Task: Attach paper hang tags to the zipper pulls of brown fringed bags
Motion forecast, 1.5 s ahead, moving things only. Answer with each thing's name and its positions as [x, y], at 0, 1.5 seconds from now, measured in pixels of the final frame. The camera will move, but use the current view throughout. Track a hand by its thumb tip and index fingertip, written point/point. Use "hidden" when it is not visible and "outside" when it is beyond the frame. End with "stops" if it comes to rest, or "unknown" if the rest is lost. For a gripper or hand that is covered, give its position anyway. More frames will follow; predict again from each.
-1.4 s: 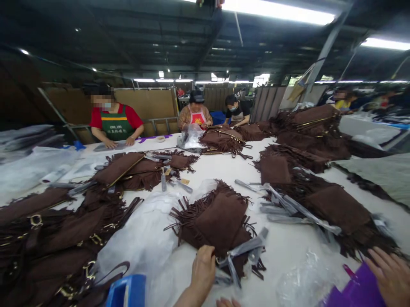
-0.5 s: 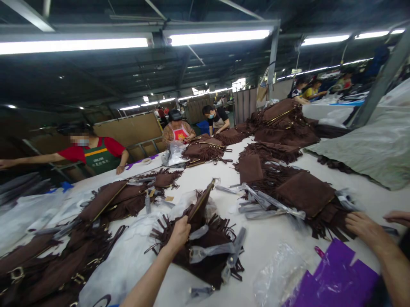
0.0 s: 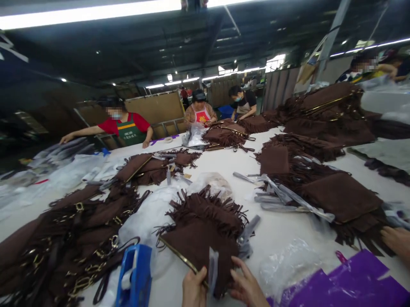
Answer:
right hand: [234, 264]/[230, 258] [244, 278]/[242, 258]

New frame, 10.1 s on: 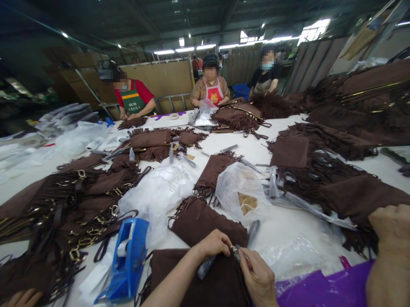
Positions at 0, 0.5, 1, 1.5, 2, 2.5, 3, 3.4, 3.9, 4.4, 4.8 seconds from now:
left hand: [230, 255]/[235, 253] [229, 254]/[236, 251] [230, 257]/[235, 251] [232, 253]/[234, 251] [230, 250]/[234, 255] [225, 237]/[225, 244] [225, 231]/[224, 238] [226, 230]/[225, 238] [227, 230]/[225, 239] [233, 251]/[234, 253] [232, 252]/[233, 252]
right hand: [242, 255]/[238, 252] [240, 256]/[236, 254] [240, 256]/[235, 252] [240, 256]/[234, 252] [239, 260]/[234, 257] [240, 256]/[238, 253] [232, 248]/[229, 254] [232, 246]/[231, 256] [233, 248]/[234, 257] [235, 249]/[235, 255] [237, 250]/[235, 255]

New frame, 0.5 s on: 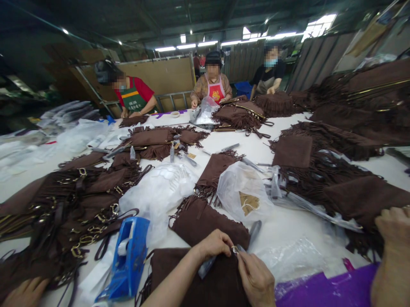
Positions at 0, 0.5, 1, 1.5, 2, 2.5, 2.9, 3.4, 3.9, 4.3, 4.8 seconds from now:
left hand: [230, 255]/[237, 252] [231, 257]/[236, 252] [233, 253]/[235, 251] [231, 251]/[235, 255] [226, 237]/[226, 245] [226, 231]/[225, 238] [227, 230]/[226, 239] [228, 230]/[226, 239] [234, 252]/[236, 253] [234, 252]/[234, 252] [233, 242]/[236, 245]
right hand: [241, 257]/[237, 254] [241, 257]/[237, 252] [241, 257]/[236, 253] [240, 261]/[235, 258] [241, 257]/[239, 253] [233, 249]/[230, 255] [233, 247]/[232, 257] [234, 249]/[235, 258] [237, 250]/[236, 256] [238, 250]/[236, 255] [241, 254]/[240, 265]

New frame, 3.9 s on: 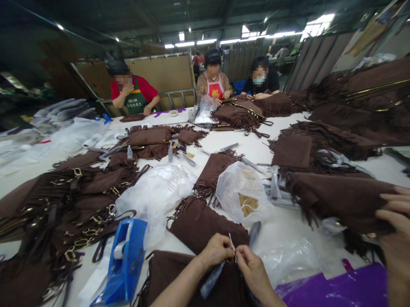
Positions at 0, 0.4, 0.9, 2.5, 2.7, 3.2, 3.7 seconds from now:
brown paper hang tag: hidden hidden hidden [239, 275] [238, 278] [234, 267] [235, 263]
left hand: [234, 254]/[235, 256] [233, 255]/[234, 255] [232, 245]/[236, 248] [230, 260]/[223, 258] [229, 255]/[223, 256] [234, 280]/[232, 284] [228, 259]/[222, 261]
right hand: [236, 252]/[235, 258] [238, 253]/[235, 258] [240, 257]/[240, 267] [275, 268]/[262, 268] [313, 266]/[293, 244] [271, 264]/[262, 252] [233, 266]/[228, 269]

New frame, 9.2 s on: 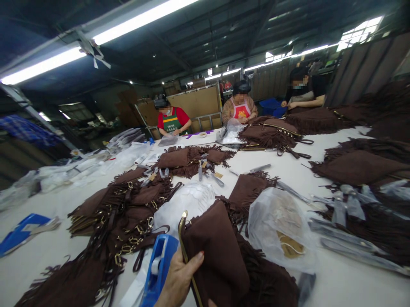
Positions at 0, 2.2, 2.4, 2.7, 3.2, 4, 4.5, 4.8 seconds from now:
brown fringed bag: [217, 254] hidden hidden hidden outside outside outside outside
brown paper hang tag: hidden [290, 242] [291, 243] [289, 242] [289, 253] [288, 269] hidden hidden

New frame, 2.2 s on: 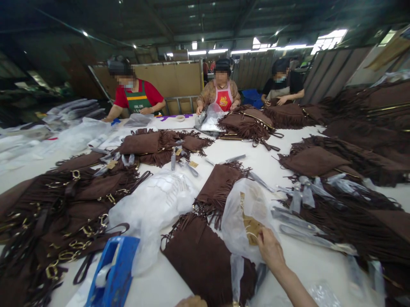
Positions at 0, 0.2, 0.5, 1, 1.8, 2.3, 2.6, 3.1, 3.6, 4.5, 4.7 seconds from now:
brown paper hang tag: [254, 230] [254, 232] [253, 231] [252, 248] [250, 264] hidden hidden hidden hidden hidden hidden
right hand: [259, 235]/[256, 234] [258, 239]/[255, 239] [257, 239]/[258, 242] [270, 255]/[263, 248] [269, 293]/[266, 296] [266, 306]/outside [260, 306]/outside outside/[249, 295] [252, 306]/outside outside outside

